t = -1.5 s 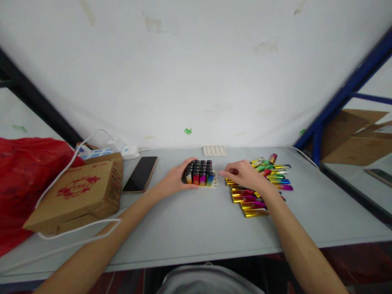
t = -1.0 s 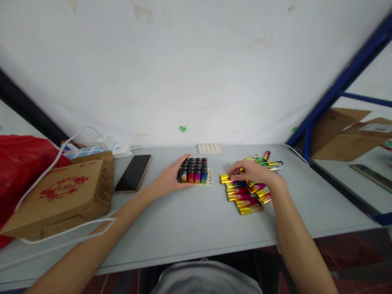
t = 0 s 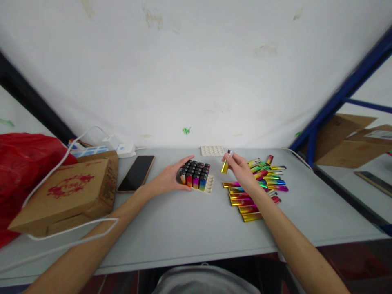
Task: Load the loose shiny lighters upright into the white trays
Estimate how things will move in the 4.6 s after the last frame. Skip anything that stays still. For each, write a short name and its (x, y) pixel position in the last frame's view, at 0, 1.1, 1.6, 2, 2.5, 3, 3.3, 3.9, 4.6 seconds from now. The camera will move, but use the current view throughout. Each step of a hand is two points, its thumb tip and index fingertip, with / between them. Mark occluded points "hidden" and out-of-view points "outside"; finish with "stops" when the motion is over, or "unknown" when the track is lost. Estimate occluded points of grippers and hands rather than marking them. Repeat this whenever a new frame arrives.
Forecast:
silver and gold lighter: (227, 163) (222, 164) (218, 166) (215, 169) stops
magenta and gold lighter: (232, 185) (232, 185) (232, 185) (232, 185) (232, 185) (232, 185) (232, 185) (228, 164) hidden
right hand: (224, 154)/(223, 162) (217, 163)/(224, 175) (215, 162)/(215, 169) (213, 165)/(221, 172) (210, 171)/(215, 174) (224, 174)/(223, 172) (233, 181)/(230, 180) (226, 165)/(225, 165) unknown

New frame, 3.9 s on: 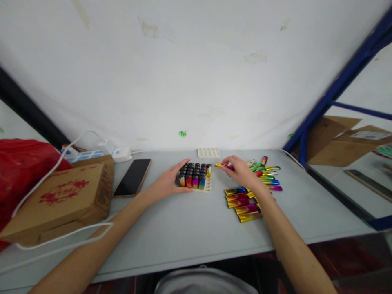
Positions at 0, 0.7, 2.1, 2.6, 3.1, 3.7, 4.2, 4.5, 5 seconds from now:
magenta and gold lighter: (224, 166) hidden (212, 171) (210, 173) (208, 170) stops
blue and gold lighter: hidden hidden hidden hidden hidden (232, 188) (234, 159) (223, 156) (225, 164)

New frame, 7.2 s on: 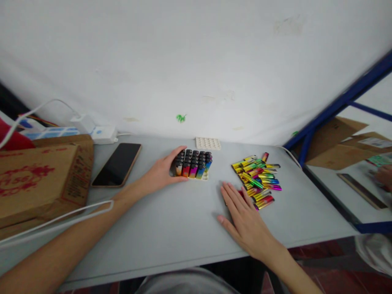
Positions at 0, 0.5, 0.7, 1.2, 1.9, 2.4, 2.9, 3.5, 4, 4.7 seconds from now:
red and gold lighter: (235, 195) (235, 195) (227, 177) (234, 159) (221, 160) (224, 167) (224, 165) (226, 165) (222, 165) (206, 170)
silver and gold lighter: (241, 205) (236, 196) (240, 198) stops
right hand: (220, 217)/(220, 188) (226, 178)/(222, 162) (233, 174)/(229, 172) (233, 159)/(231, 155) (218, 159)/(213, 164) (212, 165)/(224, 174) (215, 165)/(221, 173) (217, 163)/(225, 172) (215, 166)/(213, 166) (203, 173)/(204, 170)

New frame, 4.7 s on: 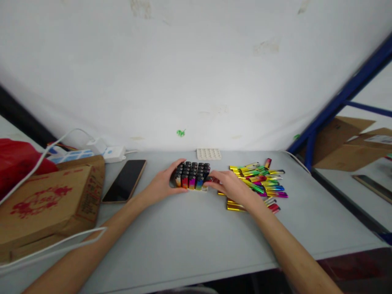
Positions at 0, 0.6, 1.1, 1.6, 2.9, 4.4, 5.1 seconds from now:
magenta and gold lighter: (230, 193) (230, 193) (223, 181) (230, 174) (222, 173) (207, 182) (206, 183)
right hand: (204, 184)/(205, 181) (232, 189)/(231, 185) (224, 184)/(223, 185) (225, 162)/(224, 172) (212, 170)/(219, 180) (206, 184)/(213, 189) (206, 187)/(211, 189)

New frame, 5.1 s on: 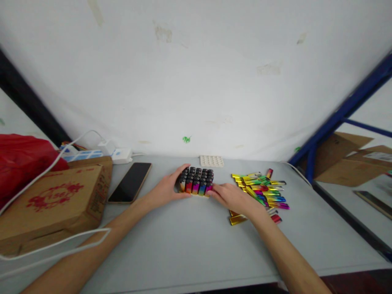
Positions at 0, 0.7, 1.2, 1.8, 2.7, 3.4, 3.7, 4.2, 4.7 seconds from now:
white tray filled with lighters: (196, 185) (196, 185) (204, 171) (213, 165) stops
white slotted tray: (212, 161) (209, 162) (234, 160) (206, 195) (211, 190) (211, 194) stops
magenta and gold lighter: (209, 189) (209, 189) (216, 173) (223, 166) stops
green and gold lighter: hidden hidden hidden hidden (228, 167) (221, 181) (222, 184) (221, 185) (218, 182)
left hand: (191, 195)/(190, 166) (190, 195)/(189, 165) (201, 180)/(195, 152) (198, 175)/(191, 153) (201, 203)/(199, 184) (203, 206)/(199, 187) stops
right hand: (209, 193)/(213, 196) (213, 166)/(210, 164) (236, 173)/(233, 171) (237, 199)/(232, 195) (230, 164)/(229, 169) (212, 176)/(213, 189) (214, 180)/(219, 192) (212, 180)/(221, 192) (210, 180)/(214, 189)

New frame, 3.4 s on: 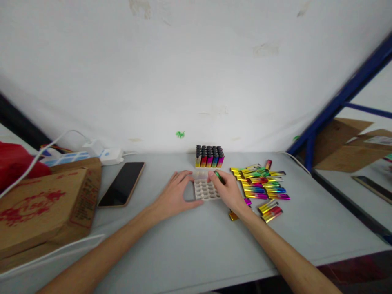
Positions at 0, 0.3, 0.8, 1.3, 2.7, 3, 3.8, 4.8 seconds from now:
green and gold lighter: (219, 176) (220, 179) (219, 180) (216, 177) (198, 176) stops
red and gold lighter: hidden hidden hidden hidden hidden hidden (245, 154) (218, 180)
right hand: (209, 172)/(211, 184) (211, 175)/(218, 187) (210, 176)/(219, 188) (208, 175)/(212, 185) (255, 169)/(253, 170) (263, 183)/(260, 181) (243, 146)/(241, 153) (214, 168)/(220, 186)

